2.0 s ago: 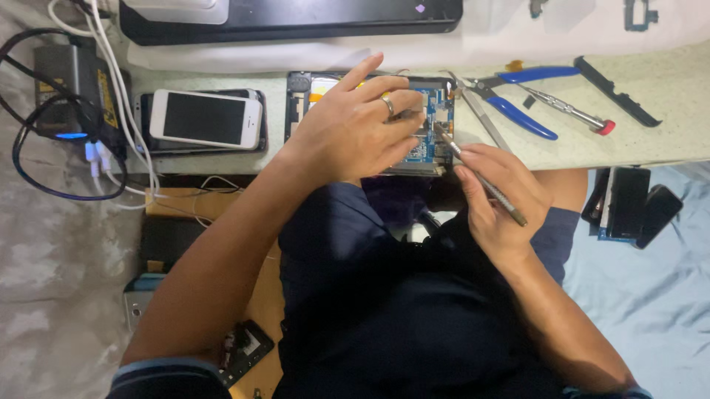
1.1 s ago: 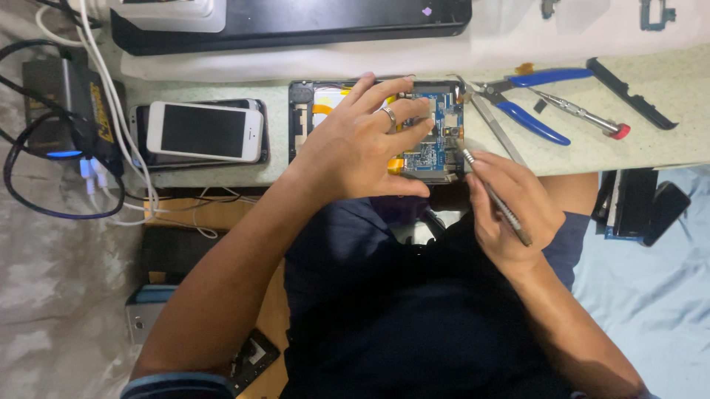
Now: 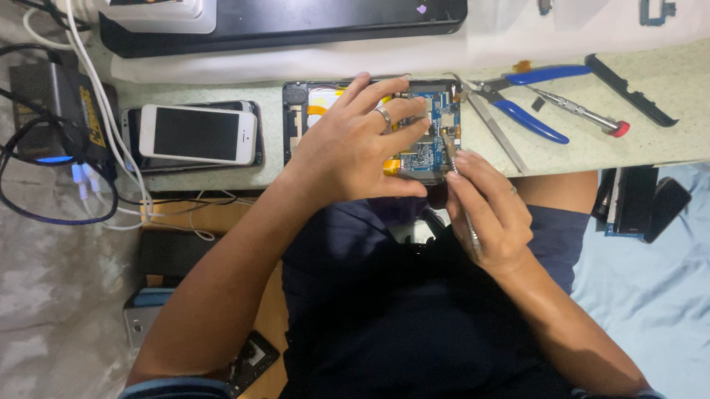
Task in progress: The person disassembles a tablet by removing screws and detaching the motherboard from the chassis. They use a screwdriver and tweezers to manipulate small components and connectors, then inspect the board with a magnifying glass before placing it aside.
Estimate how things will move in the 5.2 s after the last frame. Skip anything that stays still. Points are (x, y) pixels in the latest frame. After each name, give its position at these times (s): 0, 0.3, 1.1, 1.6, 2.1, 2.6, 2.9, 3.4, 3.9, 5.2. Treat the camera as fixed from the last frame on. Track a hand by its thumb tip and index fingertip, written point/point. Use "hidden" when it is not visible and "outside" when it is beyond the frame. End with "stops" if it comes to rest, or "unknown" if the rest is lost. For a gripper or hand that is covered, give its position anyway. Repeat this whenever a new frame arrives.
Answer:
metal craft knife: (463, 199) (460, 201) (471, 199) (456, 160) (526, 195) (500, 227) (478, 233) (476, 231) (477, 231) (506, 189)
left hand: (424, 195)/(422, 126) (425, 196)/(424, 125) (423, 197)/(422, 126) (424, 196)/(426, 128) (419, 190)/(423, 126) (408, 166)/(417, 113) (410, 170)/(423, 98) (419, 188)/(417, 86) (416, 171)/(419, 90) (417, 175)/(425, 93)
right hand: (448, 180)/(453, 169) (447, 177)/(453, 170) (459, 189)/(461, 168) (454, 186)/(450, 164) (510, 186)/(514, 170) (486, 221)/(488, 208) (468, 224)/(469, 215) (464, 218)/(468, 210) (464, 218)/(468, 211) (495, 178)/(497, 169)

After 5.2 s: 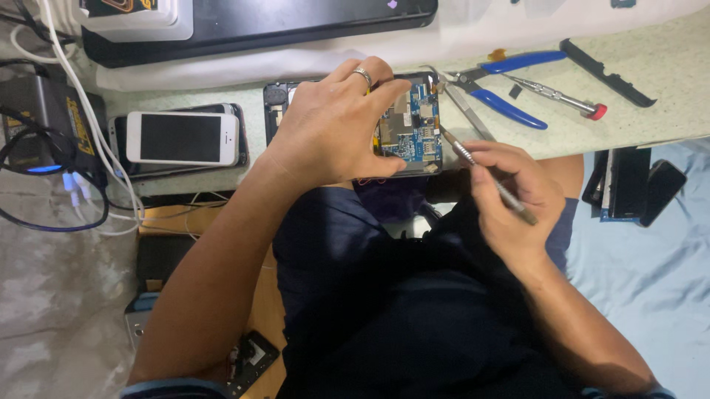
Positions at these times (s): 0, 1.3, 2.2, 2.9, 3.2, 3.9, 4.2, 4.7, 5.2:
metal craft knife: (486, 175) (501, 157) (510, 120) (455, 189) (455, 190) (499, 100) (487, 134) (447, 188) (461, 187)
left hand: (399, 166)/(400, 85) (400, 167)/(405, 102) stops
right hand: (475, 165)/(476, 155) (496, 147)/(488, 143) (488, 130)/(476, 114) (446, 183)/(444, 166) (445, 186)/(445, 170) (469, 122)/(456, 104) (466, 146)/(454, 127) (438, 185)/(438, 167) (448, 179)/(449, 162)

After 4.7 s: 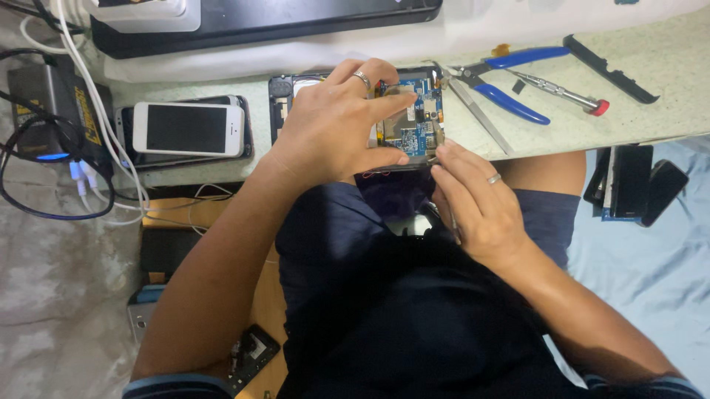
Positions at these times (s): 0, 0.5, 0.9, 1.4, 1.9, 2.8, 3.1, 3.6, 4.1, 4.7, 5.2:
metal craft knife: (447, 186) (461, 185) (444, 163) (476, 185) (492, 178) (516, 128) (479, 176) (474, 185) (455, 189) (534, 91) (523, 91)
left hand: (402, 163)/(409, 98) (402, 164)/(406, 98) (400, 160)/(404, 105) (398, 160)/(397, 100) (396, 164)/(401, 116) (402, 165)/(411, 119) (397, 165)/(404, 121) (401, 165)/(407, 118) (404, 163)/(409, 114) stops
right hand: (438, 183)/(439, 165) (448, 177)/(450, 160) (440, 174)/(436, 157) (462, 169)/(462, 155) (473, 162)/(473, 150) (483, 136)/(478, 122) (460, 168)/(462, 155) (459, 164)/(464, 157) (446, 167)/(445, 165) (487, 101)/(496, 88) (477, 110)/(487, 98)

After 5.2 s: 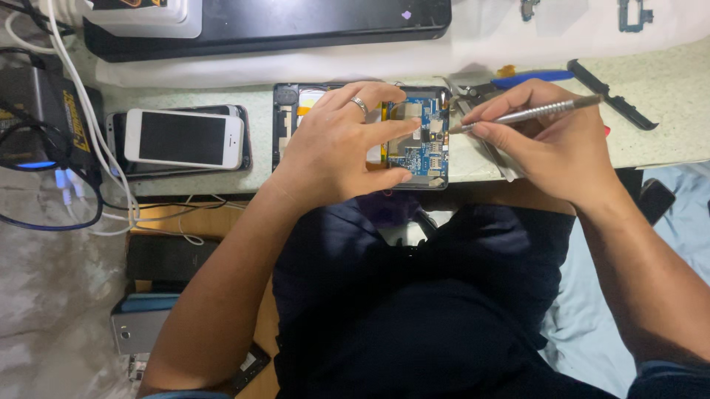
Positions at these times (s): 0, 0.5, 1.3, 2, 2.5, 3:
metal craft knife: (525, 114) (499, 77) (496, 118) (507, 93) (512, 105) (512, 105)
left hand: (404, 176)/(413, 127) (403, 177)/(413, 129) (405, 164)/(407, 150) (400, 133)/(395, 127) (414, 142)/(408, 137) (418, 138)/(421, 114)
right hand: (479, 129)/(488, 118) (473, 95)/(473, 87) (496, 142)/(508, 126) (528, 108)/(526, 97) (445, 124)/(435, 117) (444, 123)/(436, 117)

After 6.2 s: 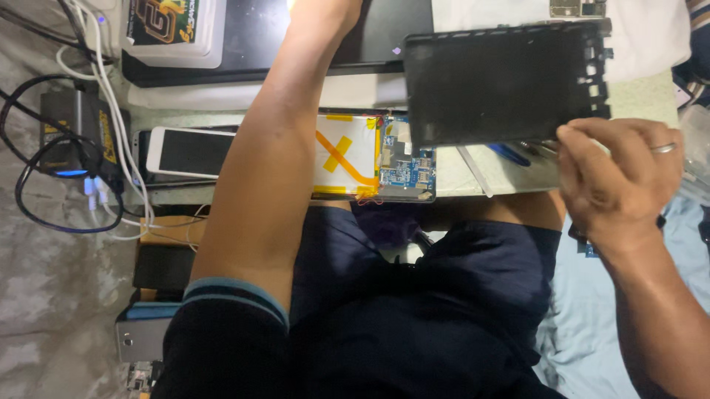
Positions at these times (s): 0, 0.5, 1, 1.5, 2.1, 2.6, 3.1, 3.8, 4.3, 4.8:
blue tablet motherboard: (407, 155) (407, 155) (407, 155) (407, 155) (407, 155) (407, 155) (407, 155) (398, 142) (405, 138) (388, 81)
black tablet back cover: (506, 84) (481, 112) (385, 68) (325, 41) (321, 28) stops
right hand: (569, 140)/(565, 136) (548, 153)/(540, 152) (450, 110)/(442, 102) (388, 81)/(375, 66) (406, 216)/(406, 210) (407, 235)/(405, 230) (413, 178)/(426, 154) (412, 177)/(426, 149) (433, 164)/(443, 136) (448, 100)/(455, 75)

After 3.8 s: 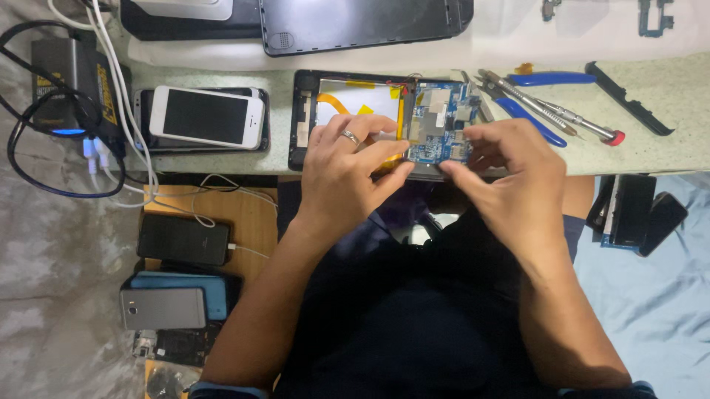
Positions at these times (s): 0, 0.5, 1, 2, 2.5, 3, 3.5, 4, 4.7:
metal craft knife: (530, 103) (530, 103) (530, 103) (530, 103) (530, 103) (530, 103) (530, 103) (530, 103) (571, 97)
blue tablet motherboard: (440, 123) (448, 119) (438, 51) (444, 75) (442, 77) (439, 70) (443, 79) (433, 61) (428, 60)
left hand: (408, 167)/(403, 149) (414, 167)/(399, 133) (393, 78)/(395, 58) (409, 109)/(412, 28) (409, 108)/(411, 30) (411, 111)/(398, 33) (417, 125)/(407, 40) (401, 100)/(388, 21) (390, 87)/(380, 31)
right hand: (447, 163)/(468, 132) (473, 149)/(489, 119) (507, 79)/(521, 49) (482, 93)/(503, 55) (484, 93)/(503, 57) (451, 122)/(463, 94) (446, 120)/(457, 104) (562, 125)/(560, 115) (562, 115)/(566, 107)

